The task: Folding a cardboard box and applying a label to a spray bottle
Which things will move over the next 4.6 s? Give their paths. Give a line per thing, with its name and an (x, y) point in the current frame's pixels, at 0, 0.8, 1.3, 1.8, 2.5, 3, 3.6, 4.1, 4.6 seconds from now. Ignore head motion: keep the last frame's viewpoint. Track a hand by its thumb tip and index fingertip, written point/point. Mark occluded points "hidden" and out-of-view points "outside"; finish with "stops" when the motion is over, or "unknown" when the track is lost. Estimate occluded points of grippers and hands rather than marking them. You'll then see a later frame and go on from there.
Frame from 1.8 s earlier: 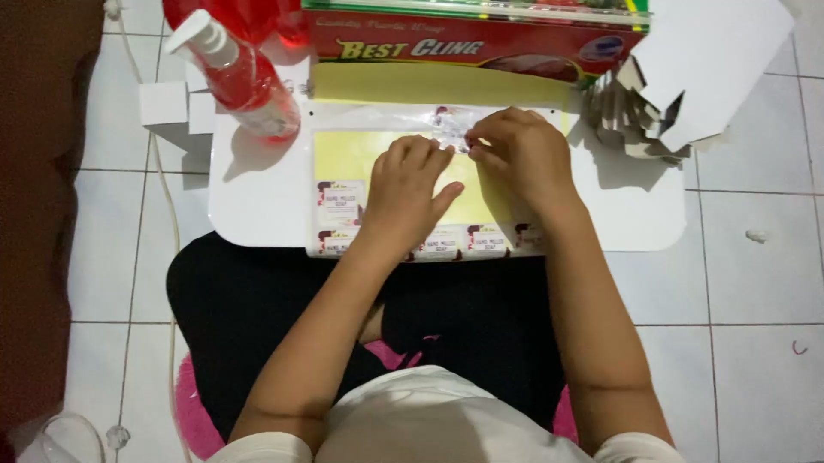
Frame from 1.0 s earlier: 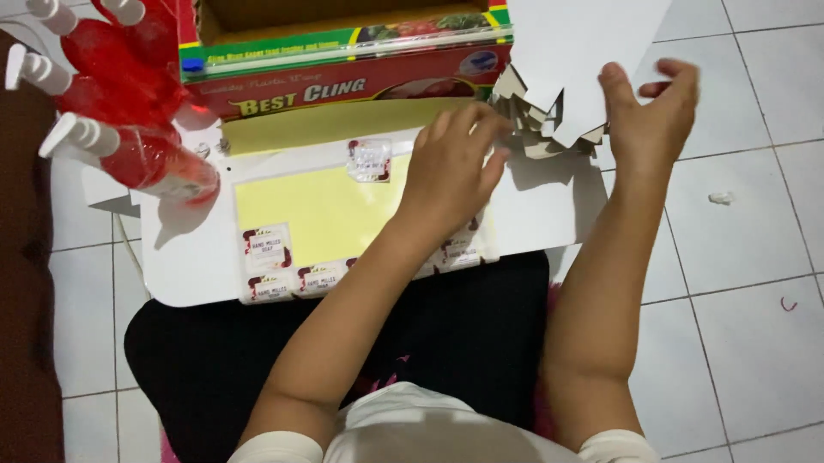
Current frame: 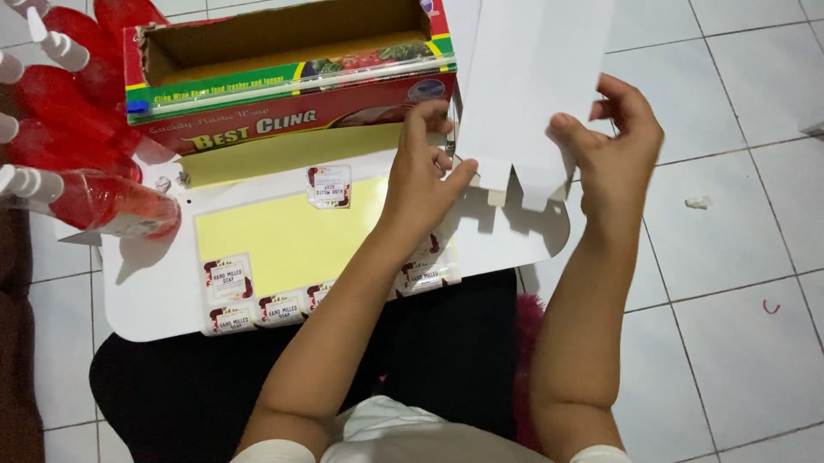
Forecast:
white cardboard box: (534, 84) (295, 232) (281, 240) (276, 250) (290, 242) (286, 233) (277, 224) (278, 212) (279, 207)
left hand: (470, 166)/(446, 111) (269, 238)/(246, 216) (275, 246)/(254, 221) (255, 244)/(265, 220) (248, 240)/(263, 219) (245, 239)/(264, 229) (260, 243)/(266, 238) (267, 250)/(263, 222) (269, 252)/(259, 215)
right hand: (556, 121)/(588, 81) (343, 236)/(354, 209) (318, 223)/(316, 229) (279, 256)/(279, 245) (312, 226)/(317, 240) (308, 232)/(319, 247) (290, 253)/(299, 242) (299, 248)/(304, 219) (299, 245)/(309, 206)

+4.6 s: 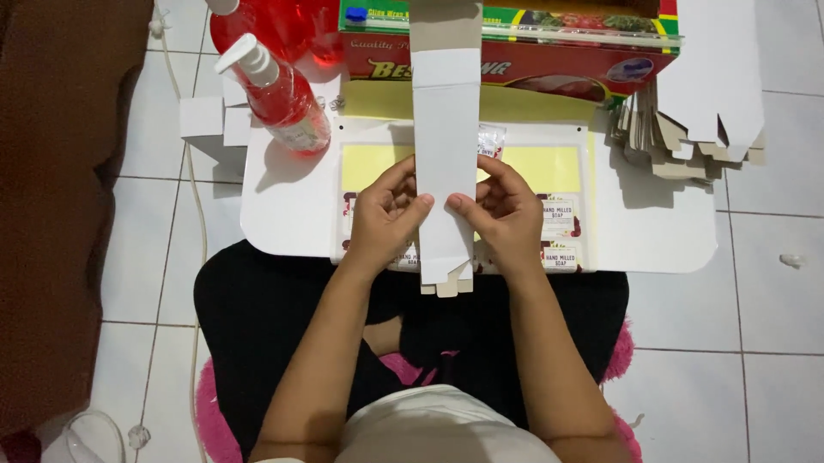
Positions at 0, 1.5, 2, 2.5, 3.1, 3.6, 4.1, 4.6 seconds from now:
white cardboard box: (445, 154) (453, 162) (462, 195) (452, 183) (453, 179) (450, 173) stops
left hand: (426, 197)/(424, 157) (413, 179)/(399, 140) (404, 234)/(452, 222) (426, 256)/(428, 252) (436, 261)/(431, 252) (428, 238)/(428, 202) (443, 240)/(435, 217) (447, 238)/(434, 216)
right hand: (453, 197)/(472, 161) (475, 230)/(464, 229) (480, 246)/(482, 220) (477, 243)/(468, 228) (476, 263)/(486, 254) (476, 230)/(474, 228) (462, 236)/(463, 216) (453, 245)/(460, 214)

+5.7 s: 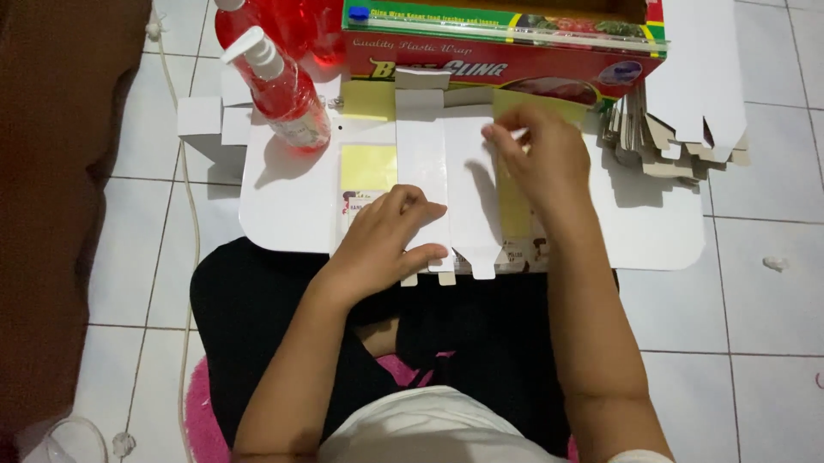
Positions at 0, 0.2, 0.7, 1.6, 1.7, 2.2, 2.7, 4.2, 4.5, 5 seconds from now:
white cardboard box: (447, 180) (449, 180) (457, 186) (454, 243) (452, 245) (453, 245) (450, 245) (452, 229) (465, 229) (463, 228)
left hand: (448, 252)/(442, 213) (437, 224)/(441, 204) (414, 127)/(378, 74) (404, 181)/(422, 165) (412, 194)/(433, 174) (437, 224)/(429, 187) (422, 198)/(435, 172) (429, 152)/(429, 114) (428, 130)/(430, 124) (408, 109)/(411, 113)
right hand: (484, 134)/(498, 130) (471, 128)/(498, 115) (485, 118)/(517, 90) (467, 164)/(465, 154) (469, 171)/(465, 162) (466, 184)/(460, 171) (459, 185)/(454, 166) (458, 123)/(460, 109) (455, 126)/(454, 118) (447, 145)/(467, 80)

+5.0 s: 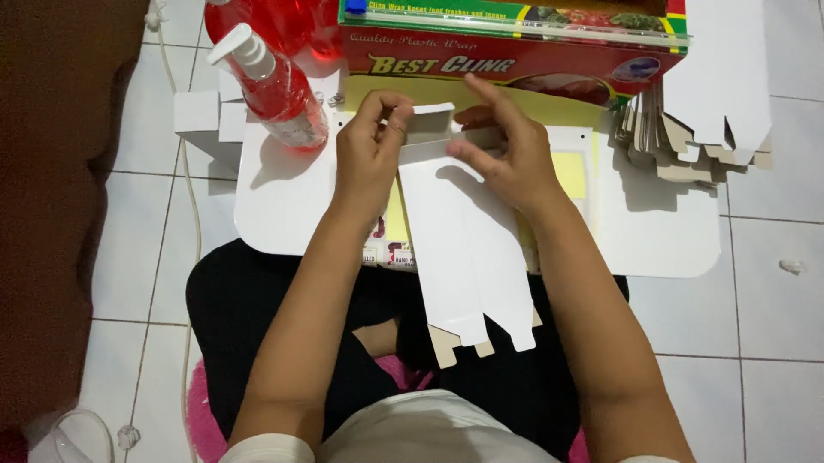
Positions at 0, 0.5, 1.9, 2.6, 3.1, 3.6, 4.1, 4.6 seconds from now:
white cardboard box: (463, 234) (455, 223) (476, 190) (379, 81) (449, 88) (402, 78) (385, 76) (395, 78)
left hand: (405, 109)/(410, 112) (362, 76)/(379, 99) (364, 137)/(370, 104) (393, 108)/(361, 73) (430, 146)/(407, 92) (403, 129)/(343, 76) (418, 149)/(374, 104) (409, 141)/(456, 140)
right hand: (448, 147)/(469, 78) (469, 141)/(475, 113) (496, 184)/(505, 151) (482, 174)/(482, 161) (513, 173)/(529, 97) (491, 169)/(522, 122) (499, 155)/(489, 167) (508, 136)/(512, 141)

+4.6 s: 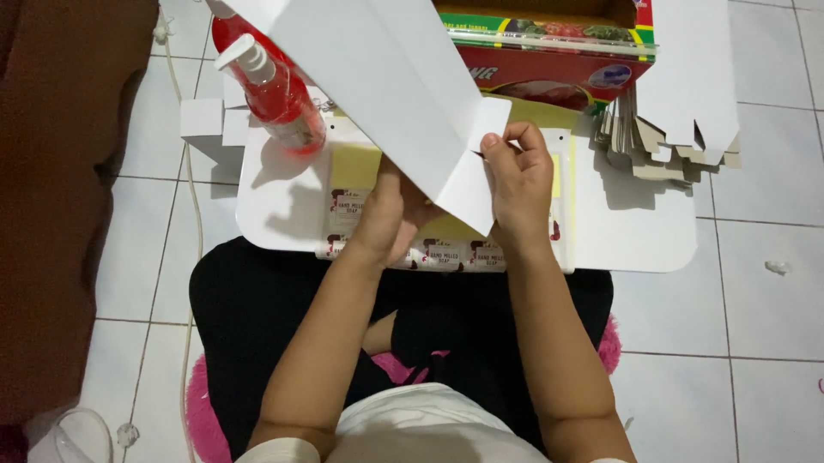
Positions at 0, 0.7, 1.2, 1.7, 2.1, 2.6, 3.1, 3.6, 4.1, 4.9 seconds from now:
white cardboard box: (386, 84) (472, 113) (498, 126) (466, 135) (453, 136) (473, 157) (471, 158) (466, 169) stops
left hand: (398, 139)/(443, 141) (413, 174)/(412, 131) (434, 201)/(418, 137) (427, 213)/(430, 161) (430, 218)/(435, 151) (465, 201)/(411, 73) (466, 202)/(413, 95) (462, 179)/(448, 121) (466, 177)/(461, 139) (451, 192)/(462, 131)
right hand: (492, 137)/(495, 142) (498, 160)/(493, 157) (489, 192)/(489, 188) (494, 163)/(516, 97) (445, 177)/(475, 87) (452, 200)/(471, 143) (470, 184)/(523, 102) (506, 161)/(506, 115) (502, 160)/(532, 83) (491, 105)/(492, 97)

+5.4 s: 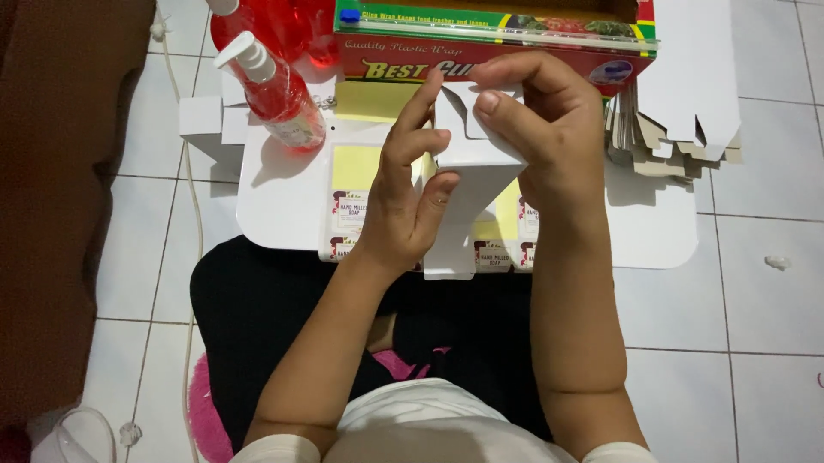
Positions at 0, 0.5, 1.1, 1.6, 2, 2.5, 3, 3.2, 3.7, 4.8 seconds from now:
white cardboard box: (474, 167) (476, 166) (477, 163) (480, 160) (480, 160) (482, 156) (478, 156) (479, 157) (479, 160) (544, 132)
left hand: (451, 172)/(446, 142) (454, 172)/(451, 145) (457, 174)/(450, 135) (460, 184)/(463, 115) (466, 186)/(463, 124) (463, 193)/(431, 109) (453, 211)/(428, 134) (451, 216)/(427, 135) (445, 218)/(423, 135) (414, 187)/(414, 140)
right hand: (481, 101)/(486, 77) (479, 77)/(475, 70) (467, 156)/(471, 91) (505, 176)/(492, 111) (499, 190)/(506, 109) (468, 190)/(491, 120) (459, 214)/(479, 151) (458, 220)/(475, 159) (457, 225)/(470, 167) (498, 181)/(522, 113)

